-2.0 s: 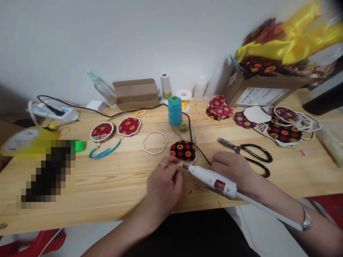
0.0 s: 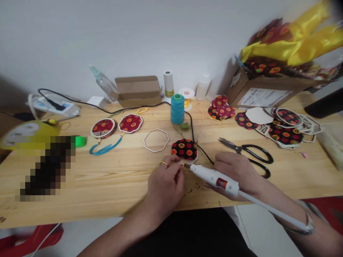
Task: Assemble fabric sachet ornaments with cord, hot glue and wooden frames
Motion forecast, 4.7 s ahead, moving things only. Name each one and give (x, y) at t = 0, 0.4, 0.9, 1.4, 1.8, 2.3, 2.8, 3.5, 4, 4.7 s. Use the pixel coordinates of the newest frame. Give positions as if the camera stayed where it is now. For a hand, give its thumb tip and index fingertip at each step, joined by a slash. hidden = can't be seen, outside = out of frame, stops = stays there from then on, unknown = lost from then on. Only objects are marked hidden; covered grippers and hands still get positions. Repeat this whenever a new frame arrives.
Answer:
white hot glue gun: (216, 180) (215, 179) (214, 177) (217, 176) (224, 169) (221, 170) (218, 175) stops
right hand: (209, 181)/(222, 178) (207, 180)/(220, 178) (206, 180)/(220, 177) (209, 178)/(223, 175) (212, 174)/(225, 172) (210, 178)/(220, 173) (207, 183)/(221, 177) stops

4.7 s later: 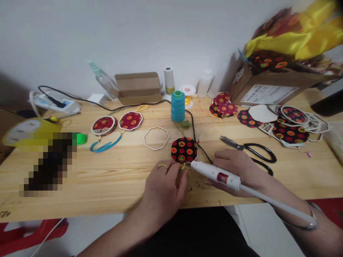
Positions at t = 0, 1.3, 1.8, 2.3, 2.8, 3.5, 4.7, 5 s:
white hot glue gun: (218, 175) (226, 172) (229, 171) (230, 167) (229, 169) (227, 161) (219, 147) (214, 147)
left hand: (183, 171)/(182, 167) (183, 165)/(187, 157) (183, 165)/(187, 160) stops
right hand: (207, 182)/(221, 176) (215, 177)/(229, 173) (218, 176)/(230, 173) (218, 171)/(231, 171) (218, 175)/(231, 173) (217, 164)/(227, 165) (208, 150)/(220, 154) (203, 150)/(217, 153)

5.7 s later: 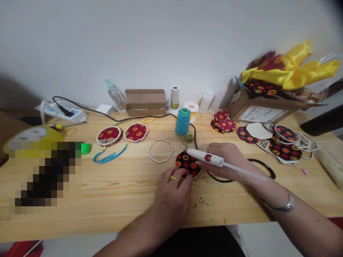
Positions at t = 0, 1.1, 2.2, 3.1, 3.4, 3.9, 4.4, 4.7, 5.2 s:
white hot glue gun: (207, 158) (206, 171) (209, 184) (215, 182) (212, 185) (225, 180) (218, 172) (221, 173) (233, 167)
left hand: (187, 184)/(193, 175) (170, 180)/(177, 170) (171, 182)/(177, 172) (172, 182)/(178, 173) (172, 182)/(179, 174) (172, 182)/(179, 174) (166, 160)/(159, 138) (167, 159)/(159, 139) (171, 160)/(159, 135)
right hand: (197, 162)/(210, 163) (196, 177)/(209, 174) (200, 190)/(211, 184) (205, 187)/(220, 185) (202, 191)/(215, 187) (214, 185)/(227, 184) (208, 175)/(221, 177) (211, 178)/(222, 177) (222, 169)/(234, 173)

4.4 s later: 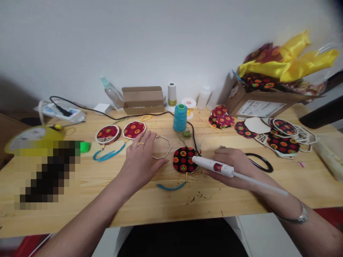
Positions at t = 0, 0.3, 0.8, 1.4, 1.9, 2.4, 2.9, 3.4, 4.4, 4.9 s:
white hot glue gun: (215, 166) (218, 168) (230, 161) (269, 116) (255, 124) (253, 125) (253, 125) (252, 125) stops
scalloped wooden frame: (160, 147) (161, 148) (162, 148) (186, 160) stops
left hand: (164, 157)/(156, 135) (166, 156)/(157, 136) (168, 156)/(157, 132) (188, 167)/(181, 143) (190, 167)/(182, 143) (190, 168)/(184, 144) (185, 170)/(183, 143) (183, 169)/(196, 148) (181, 167)/(196, 148) (182, 169)/(196, 154)
right hand: (205, 170)/(218, 171) (208, 172)/(219, 172) (219, 163)/(231, 167) (258, 117)/(269, 124) (242, 124)/(254, 128) (243, 124)/(252, 129) (242, 125)/(252, 129) (245, 124)/(251, 129) stops

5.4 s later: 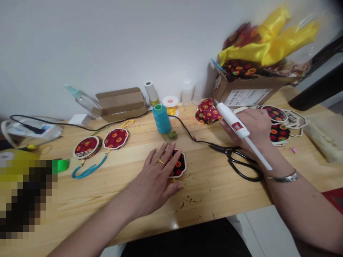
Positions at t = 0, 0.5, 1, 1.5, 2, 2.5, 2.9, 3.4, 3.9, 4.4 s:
white hot glue gun: (234, 121) (232, 123) (231, 124) (229, 125) (217, 128) (214, 130) (217, 127) stops
right hand: (227, 121)/(234, 125) (226, 121)/(231, 126) (225, 122)/(231, 126) (221, 125)/(228, 126) (217, 127)/(219, 125) (217, 131)/(214, 124) (226, 125)/(215, 120) (190, 159)/(189, 154) (179, 181)/(170, 152) (178, 178)/(170, 155)

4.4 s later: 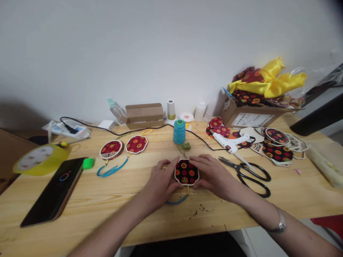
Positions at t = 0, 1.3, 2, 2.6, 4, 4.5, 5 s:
black patterned fabric sachet with blue tassel: (186, 172) (187, 173) (186, 172) (186, 171) (189, 190) (189, 191) (193, 192)
scalloped wooden frame: (186, 172) (187, 173) (186, 172) (186, 171) (189, 190) (189, 191) (193, 192)
left hand: (179, 182)/(180, 157) (180, 183)/(184, 164) (185, 183)/(184, 160) (182, 184)/(181, 155) (183, 205)/(183, 172) (187, 208)/(186, 175) (197, 207)/(192, 174)
right hand: (193, 185)/(187, 162) (193, 185)/(187, 163) (194, 185)/(188, 162) (194, 182)/(190, 159) (199, 205)/(191, 174) (201, 179)/(200, 179) (204, 175)/(201, 182)

